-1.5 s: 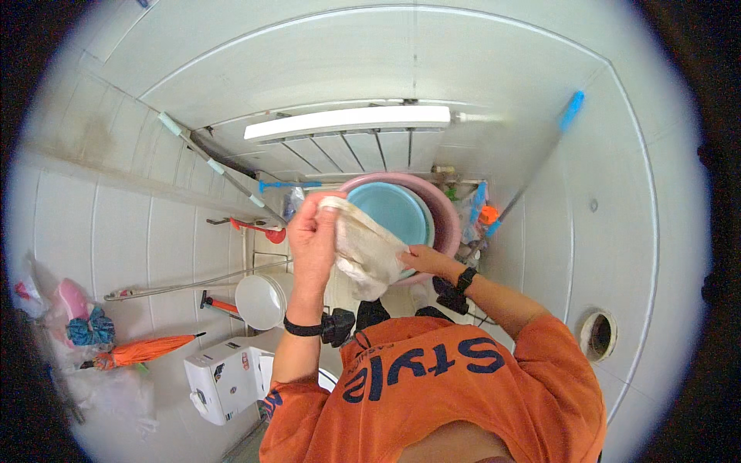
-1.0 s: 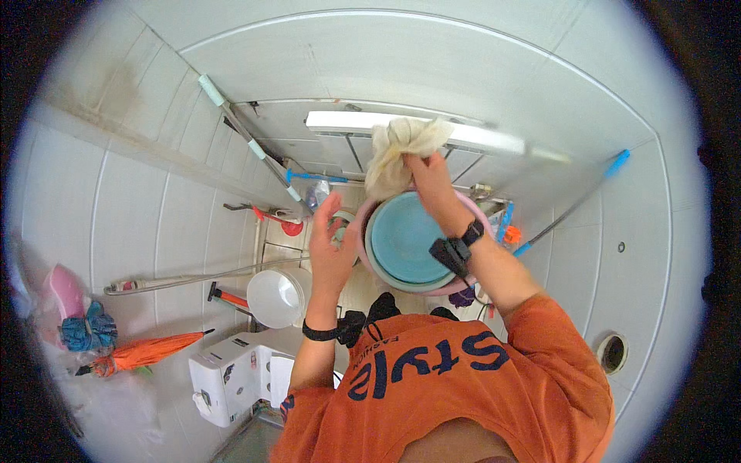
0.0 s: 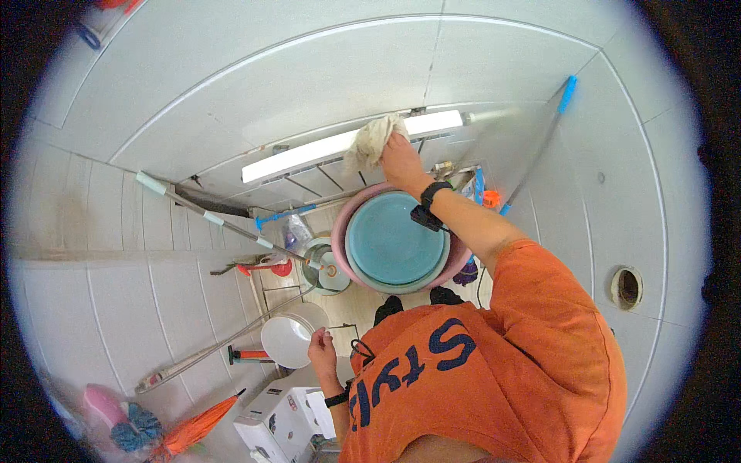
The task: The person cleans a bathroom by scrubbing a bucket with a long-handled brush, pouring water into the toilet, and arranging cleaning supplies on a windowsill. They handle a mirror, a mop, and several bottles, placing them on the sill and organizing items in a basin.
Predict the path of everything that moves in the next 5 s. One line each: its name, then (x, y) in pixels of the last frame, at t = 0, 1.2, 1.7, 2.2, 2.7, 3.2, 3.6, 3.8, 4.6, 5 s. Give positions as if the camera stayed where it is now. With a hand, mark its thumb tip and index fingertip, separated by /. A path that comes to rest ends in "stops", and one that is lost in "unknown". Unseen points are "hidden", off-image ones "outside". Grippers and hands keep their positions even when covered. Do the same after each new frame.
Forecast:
off-white cloth: (373, 141) (380, 240) (377, 124) (444, 112) (353, 128) (246, 167) (237, 243) (266, 248) (392, 208) (435, 209)
left hand: (326, 333)/(323, 329) (373, 258)/(367, 235) (342, 287)/(339, 280) (336, 362)/(335, 358) (343, 364)/(343, 360) (358, 383)/(359, 379) (324, 377)/(328, 375) (254, 313)/(255, 307) (343, 189)/(340, 189) (377, 220)/(365, 215)
right hand: (379, 161)/(379, 145) (388, 241)/(380, 230) (396, 134)/(385, 122) (458, 119)/(453, 106) (364, 139)/(355, 127) (255, 180)/(246, 175) (238, 228)/(231, 233) (271, 227)/(258, 236) (443, 173)/(446, 157) (486, 132)/(482, 135)

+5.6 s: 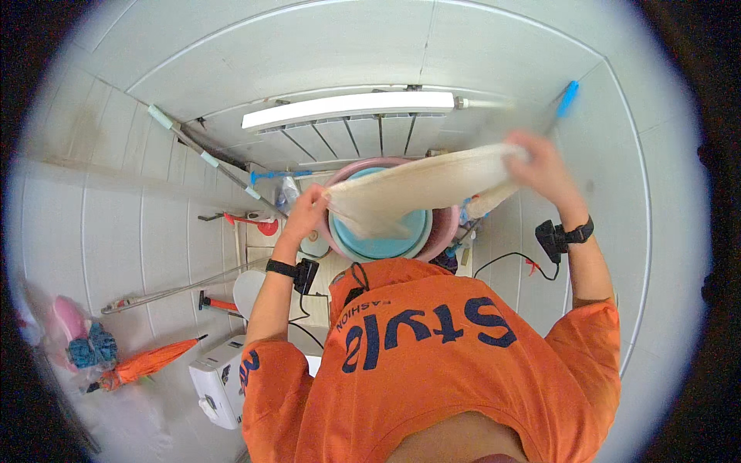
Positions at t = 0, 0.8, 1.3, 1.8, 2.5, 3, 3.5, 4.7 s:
off-white cloth: (417, 188) (390, 197) (399, 167) (383, 163) (367, 112) (367, 119) (364, 107) (364, 107)
blue-handled mop with purple head: (553, 125) (553, 125) (553, 125) (553, 125) (553, 125) (553, 125) (529, 154) (392, 289)
left hand: (326, 197)/(324, 196) (264, 206)/(261, 199) (245, 206)/(242, 199) (236, 178)/(241, 172) (254, 95)/(251, 96) (255, 123)/(247, 125) (263, 271)/(257, 272) (314, 355)/(315, 354)
right hand: (506, 157)/(511, 151) (528, 164)/(524, 162) (538, 130)/(532, 129) (533, 123)/(535, 120) (485, 88)/(490, 85) (483, 97)/(488, 94) (543, 130)/(551, 131) (467, 212)/(469, 227)

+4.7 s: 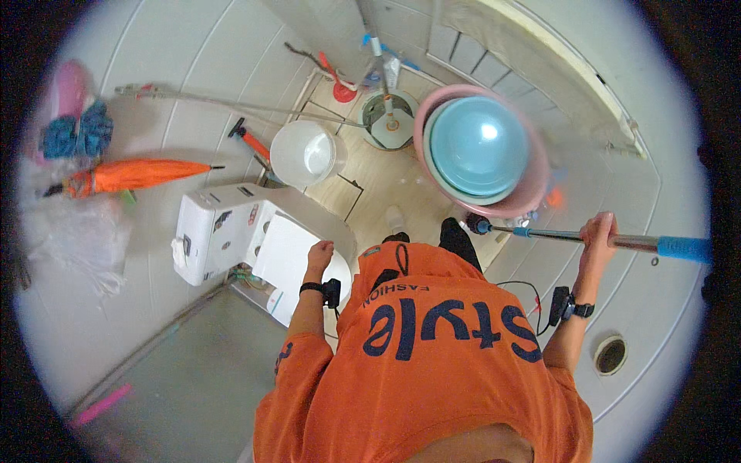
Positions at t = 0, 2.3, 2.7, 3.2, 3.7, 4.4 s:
blue-handled mop with purple head: (573, 236) (364, 64) stops
left hand: (331, 244)/(330, 243) (387, 315)/(387, 317) (250, 379)/(246, 368) unknown
right hand: (609, 211)/(598, 223) (415, 121)/(419, 119) (403, 156)/(407, 152) (482, 226)/(486, 218) (491, 205)/(492, 199) (516, 179)/(524, 175)

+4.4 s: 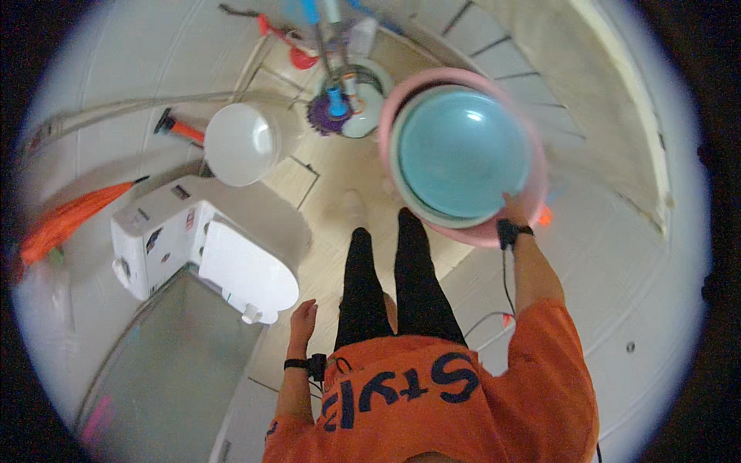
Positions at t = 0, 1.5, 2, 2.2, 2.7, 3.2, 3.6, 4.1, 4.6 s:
light blue plastic basin: (463, 154) (221, 147) stops
red detergent bottle: hidden (454, 140) (454, 140) (452, 141) (448, 148) (386, 204) (372, 218) (360, 227) (372, 205)
small white bottle with red cap: hidden (437, 164) (437, 164) (437, 164) (437, 164) (442, 166) (430, 162) (423, 148) (506, 181)
left hand: (316, 306)/(314, 301) (317, 308)/(320, 306) (311, 288)/(314, 285) (314, 275)/(315, 273) (401, 196)/(397, 170) (393, 214)/(385, 191) (383, 228)/(371, 208) (373, 235)/(360, 215) (392, 219)/(375, 196)
right hand: (503, 195)/(514, 189) (254, 162)/(264, 150) (474, 147)/(483, 149) (475, 136)/(486, 139) (451, 164)/(463, 153) (453, 174)/(465, 167) (442, 169)/(453, 168) (419, 149)/(429, 148) (520, 188)/(519, 176)

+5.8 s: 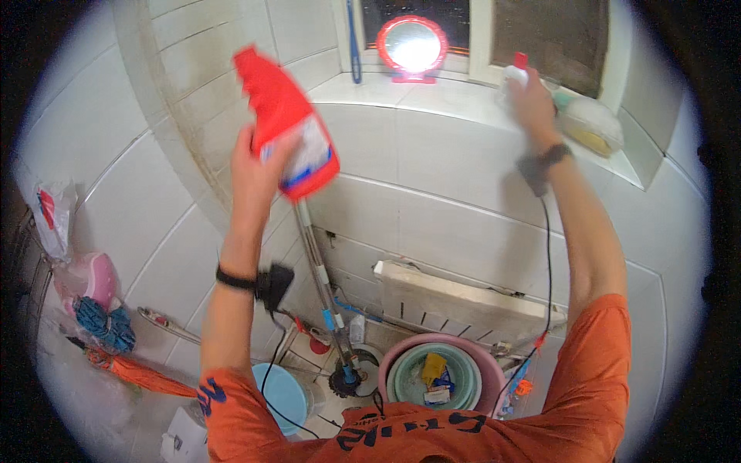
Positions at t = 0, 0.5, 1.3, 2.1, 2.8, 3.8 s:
red detergent bottle: (287, 125) (316, 47) (335, 52) stops
small white bottle with red cap: (515, 79) (518, 79) (518, 80) (495, 85) (459, 69) hidden
left hand: (295, 135)/(276, 126) (327, 49)/(300, 50) (336, 75)/(326, 66) (472, 94)/(468, 74) (458, 74)/(442, 66) (343, 221)/(346, 219)
right hand: (511, 79)/(525, 71) (517, 93)/(525, 75) (520, 94)/(527, 74) (502, 97)/(507, 84) (514, 91)/(515, 87) (584, 121)/(595, 98)

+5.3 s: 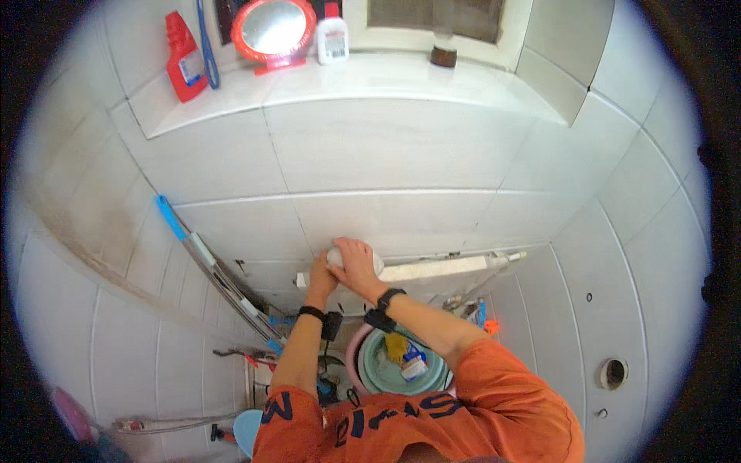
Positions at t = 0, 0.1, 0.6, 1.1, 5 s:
translucent bag with yellow and green contents: (361, 259) (349, 261) (354, 279) (384, 273) (384, 273)
left hand: (337, 270)/(328, 248) (335, 277)/(323, 253) (315, 278)/(304, 262) unknown
right hand: (335, 265)/(336, 245) (339, 286)/(336, 262) (350, 303)/(337, 286) (401, 316)/(394, 306) (658, 104)/(639, 64)

